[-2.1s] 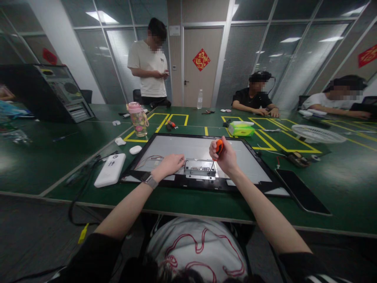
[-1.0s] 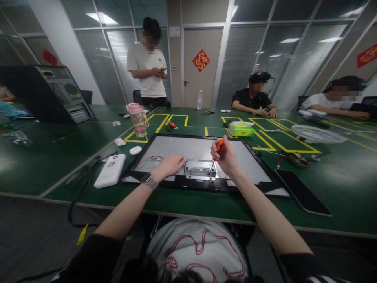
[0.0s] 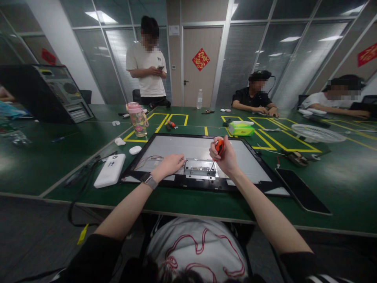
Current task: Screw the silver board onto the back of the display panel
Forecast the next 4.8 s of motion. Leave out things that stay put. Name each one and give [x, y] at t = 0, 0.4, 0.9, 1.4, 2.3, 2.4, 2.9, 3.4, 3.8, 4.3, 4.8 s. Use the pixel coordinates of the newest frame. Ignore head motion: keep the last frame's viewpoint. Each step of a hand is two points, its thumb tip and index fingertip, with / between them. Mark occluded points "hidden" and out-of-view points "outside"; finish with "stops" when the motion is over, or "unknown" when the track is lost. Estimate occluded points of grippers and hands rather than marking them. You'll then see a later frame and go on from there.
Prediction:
orange and black screwdriver: [218, 150] [217, 150] [218, 150] [218, 149] [212, 152] [211, 152] [203, 147] [195, 149] [189, 145] [187, 148] [187, 149]
left hand: [185, 160]/[183, 163] [185, 160]/[183, 163] [185, 160]/[183, 163] [185, 160]/[183, 163] [185, 160]/[185, 161] [185, 160]/[186, 159] [207, 150]/[211, 141] [196, 141]/[195, 141] [189, 136]/[186, 133] [191, 140]/[190, 136] [191, 141]/[190, 136]
right hand: [225, 134]/[216, 144] [223, 134]/[216, 147] [222, 134]/[217, 146] [226, 133]/[218, 145] [215, 139]/[207, 152] [214, 140]/[207, 154] [208, 144]/[204, 159] [207, 149]/[203, 155] [208, 154]/[203, 158] [210, 160]/[206, 158] [211, 163]/[208, 163]

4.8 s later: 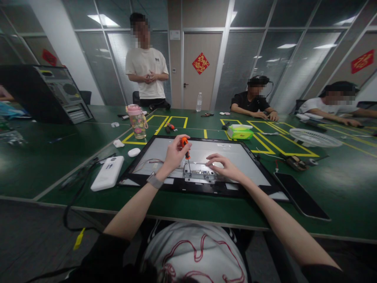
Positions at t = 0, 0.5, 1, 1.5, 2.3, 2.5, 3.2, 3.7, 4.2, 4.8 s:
orange and black screwdriver: [187, 152] [170, 141] [169, 142] [171, 143] [178, 146] [181, 148] [186, 151] stops
left hand: [191, 144]/[189, 140] [169, 131]/[166, 129] [168, 130]/[165, 128] [172, 133]/[169, 130] [181, 137]/[178, 134] [184, 139]/[181, 136] [191, 145]/[189, 141] [194, 147]/[192, 142] [193, 146]/[195, 137] [192, 146]/[194, 138]
right hand: [210, 166]/[207, 166] [190, 175]/[184, 175] [188, 174]/[186, 176] [192, 175]/[191, 178] [191, 177]/[192, 179] [192, 176]/[193, 179] [194, 176]/[193, 179] [195, 175]/[193, 178] [210, 171]/[208, 172] [208, 177]/[206, 179]

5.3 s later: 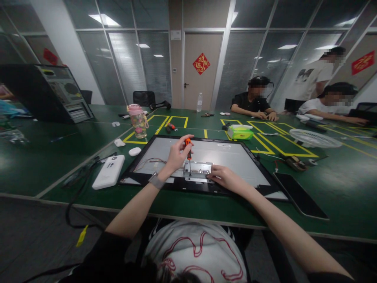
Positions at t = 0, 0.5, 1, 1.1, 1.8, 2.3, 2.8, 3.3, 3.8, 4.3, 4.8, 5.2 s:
right hand: [209, 177]/[207, 180] [212, 178]/[207, 180] [214, 178]/[207, 180] [214, 178]/[207, 180] [214, 176]/[206, 175] [215, 173]/[205, 163] stops

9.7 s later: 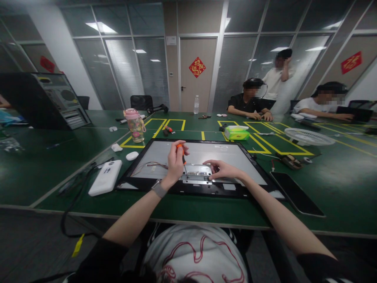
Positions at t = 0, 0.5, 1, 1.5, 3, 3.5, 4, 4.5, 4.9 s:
left hand: [181, 147]/[185, 144] [177, 146]/[183, 143] [181, 148]/[187, 143] [183, 149]/[188, 145] [188, 152]/[189, 146] [191, 152]/[191, 148] [190, 152]/[191, 150] [188, 153]/[190, 150] [186, 152]/[189, 146]

